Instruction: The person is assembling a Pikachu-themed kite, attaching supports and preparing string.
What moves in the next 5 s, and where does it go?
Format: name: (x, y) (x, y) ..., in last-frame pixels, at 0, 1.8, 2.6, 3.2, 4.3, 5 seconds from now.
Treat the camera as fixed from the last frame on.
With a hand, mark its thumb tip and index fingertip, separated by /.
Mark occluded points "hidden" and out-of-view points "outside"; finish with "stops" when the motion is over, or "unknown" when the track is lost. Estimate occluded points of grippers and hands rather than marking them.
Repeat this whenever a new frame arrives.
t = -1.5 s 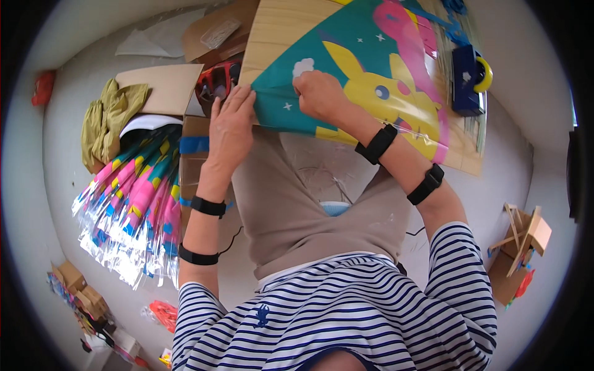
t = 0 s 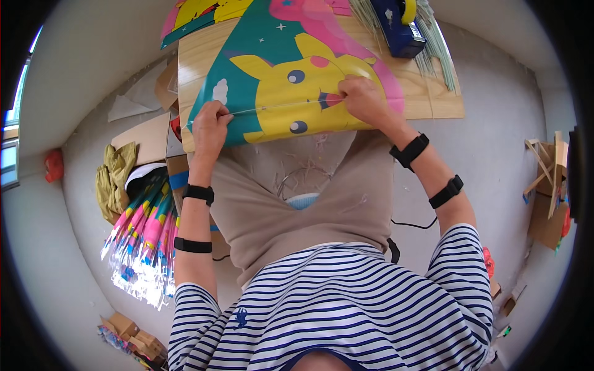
teal and pink Pikachu kite sheet: (292, 79) (256, 116) (247, 117) (215, 134) (226, 140) (234, 138)
thin pale support rod: (278, 106) (254, 130) (232, 132) (211, 134) (222, 138) (230, 137)
left hand: (230, 117)/(224, 114) (200, 132)/(202, 139) (199, 124)/(202, 114) (172, 131)/(175, 127) (178, 128)/(178, 126) (195, 134)/(192, 142)
right hand: (348, 95)/(345, 96) (204, 99)/(200, 100) (193, 107)/(200, 104) (173, 113)/(175, 107) (200, 100)/(202, 88) (207, 91)/(214, 81)

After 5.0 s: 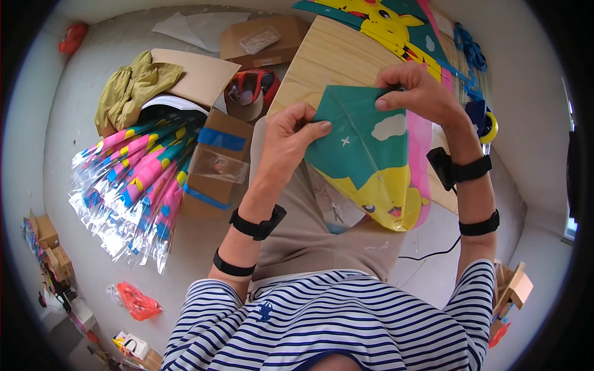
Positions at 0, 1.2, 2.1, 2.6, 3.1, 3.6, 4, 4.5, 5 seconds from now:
teal and pink Pikachu kite sheet: (373, 160) (377, 166) (375, 165) (373, 163) (373, 168) (386, 193) (431, 251) (432, 243) (467, 207)
left hand: (330, 126)/(320, 129) (339, 100)/(333, 95) (336, 102)/(333, 100) (338, 106)/(337, 107) (335, 112)/(339, 111) (383, 128)/(398, 81) (476, 195)/(486, 168) (505, 141)/(502, 137) (523, 117)/(518, 115)
right hand: (378, 106)/(384, 101) (361, 105)/(365, 100) (357, 107)/(359, 102) (352, 101)/(358, 98) (351, 100)/(357, 99) (401, 134)/(404, 133) (493, 193)/(499, 200) (457, 223)/(471, 211) (501, 195)/(518, 187)

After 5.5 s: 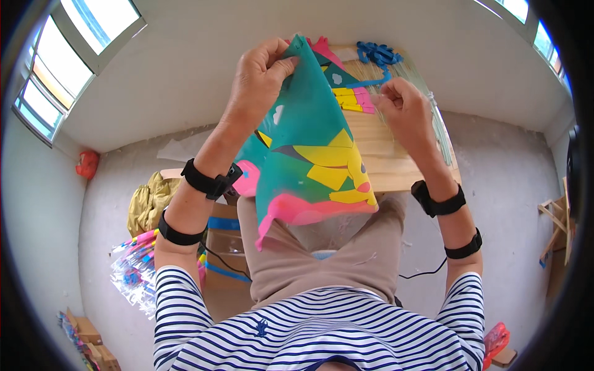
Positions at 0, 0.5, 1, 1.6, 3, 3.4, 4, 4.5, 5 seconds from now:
teal and pink Pikachu kite sheet: (311, 148) (307, 147) (306, 147) (312, 154) (343, 167) stops
left hand: (302, 59)/(299, 63) (305, 57)/(303, 58) (287, 70)/(282, 73) (292, 76)/(286, 76) (292, 86)/(293, 85) (328, 79)/(328, 80) (341, 90)/(339, 88) (332, 88)/(333, 87) (334, 88)/(333, 88)
right hand: (377, 102)/(385, 95) (271, 206)/(261, 191) (286, 191)/(282, 186) (296, 194)/(284, 184) (484, 190)/(484, 181) (453, 198)/(454, 194) (430, 143)/(432, 143) (417, 125)/(419, 127) (422, 127)/(423, 131)

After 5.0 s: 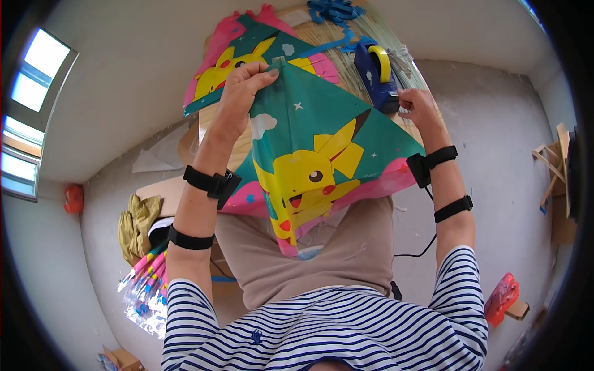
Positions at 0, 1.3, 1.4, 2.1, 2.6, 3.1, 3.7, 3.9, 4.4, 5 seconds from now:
piece of clear tape: hidden hidden hidden (392, 101) (380, 59) (295, 62) stops
left hand: (274, 72)/(274, 71) (278, 74)/(278, 76) (278, 74)/(278, 76) (278, 76)/(278, 77) (285, 75)/(289, 74) (289, 75)/(292, 67) (290, 76)/(295, 72) (292, 77)/(296, 73) (299, 78)/(298, 75) (301, 76)/(300, 76)
right hand: (400, 91)/(401, 95) (404, 105)/(404, 106) (404, 106)/(404, 108) (391, 100)/(394, 103) (386, 63)/(388, 66) (308, 53)/(319, 56) (306, 49)/(316, 55) (308, 51)/(310, 57) (309, 55)/(305, 58) (313, 54)/(315, 50)

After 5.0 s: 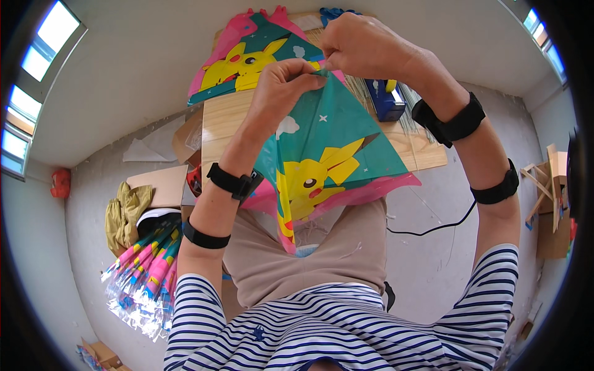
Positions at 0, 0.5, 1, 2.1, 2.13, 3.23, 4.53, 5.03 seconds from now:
teal and pink Pikachu kite sheet: (311, 167) (311, 169) (306, 167) (308, 173) (307, 174) (305, 174) (303, 181) (309, 151)
piece of clear tape: (322, 66) (316, 59) (320, 67) (317, 73) (317, 73) (316, 84) hidden hidden
left hand: (323, 79)/(321, 79) (315, 72)/(314, 74) (315, 83)/(314, 84) (305, 66)/(309, 70) (304, 66)/(309, 69) (308, 86)/(307, 87) (307, 98)/(306, 99) (279, 37)/(280, 26)
right hand: (337, 60)/(339, 56) (323, 52)/(327, 43) (328, 88)/(325, 78) (321, 92)/(324, 90) (321, 91)/(324, 90) (322, 89)/(327, 84) (322, 92)/(324, 94) (406, 129)/(405, 123)

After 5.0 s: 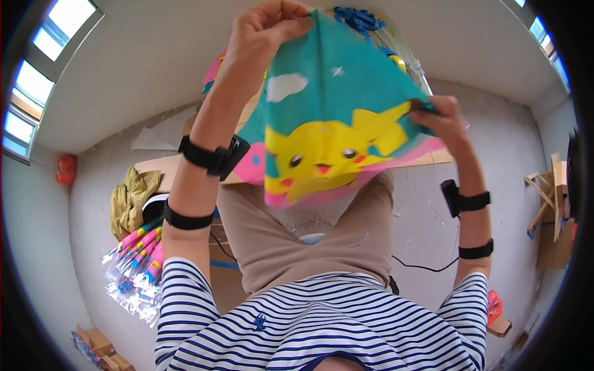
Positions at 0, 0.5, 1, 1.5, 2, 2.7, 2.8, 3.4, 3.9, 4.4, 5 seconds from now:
teal and pink Pikachu kite sheet: (325, 130) (376, 139) (263, 173) (250, 135) (269, 119) (267, 120) (266, 122) (268, 122) (275, 123) stops
thin pale support rod: hidden hidden (247, 160) (238, 121) (261, 105) (267, 109) (266, 112) (266, 111) (268, 109) stops
thin pale support rod: hidden hidden hidden hidden hidden hidden hidden (369, 76) (349, 114) (342, 121) (341, 118)
left hand: (304, 23)/(304, 14) (320, 156)/(326, 106) (206, 160)/(208, 142) (196, 100)/(202, 84) (228, 79)/(234, 70) (256, 183)/(261, 149) (259, 189)/(264, 155) (260, 187)/(265, 154) (265, 176)/(266, 150) (319, 148)/(314, 120) (326, 127)/(326, 115)
right hand: (414, 116)/(413, 111) (386, 83)/(379, 70) (314, 117)/(316, 97) (347, 157)/(355, 137) (371, 138)/(376, 136) (367, 89)/(370, 89) (370, 89)/(373, 88) (375, 85)/(375, 89) (372, 140)/(372, 144) (374, 166)/(373, 169) (377, 157)/(378, 160)

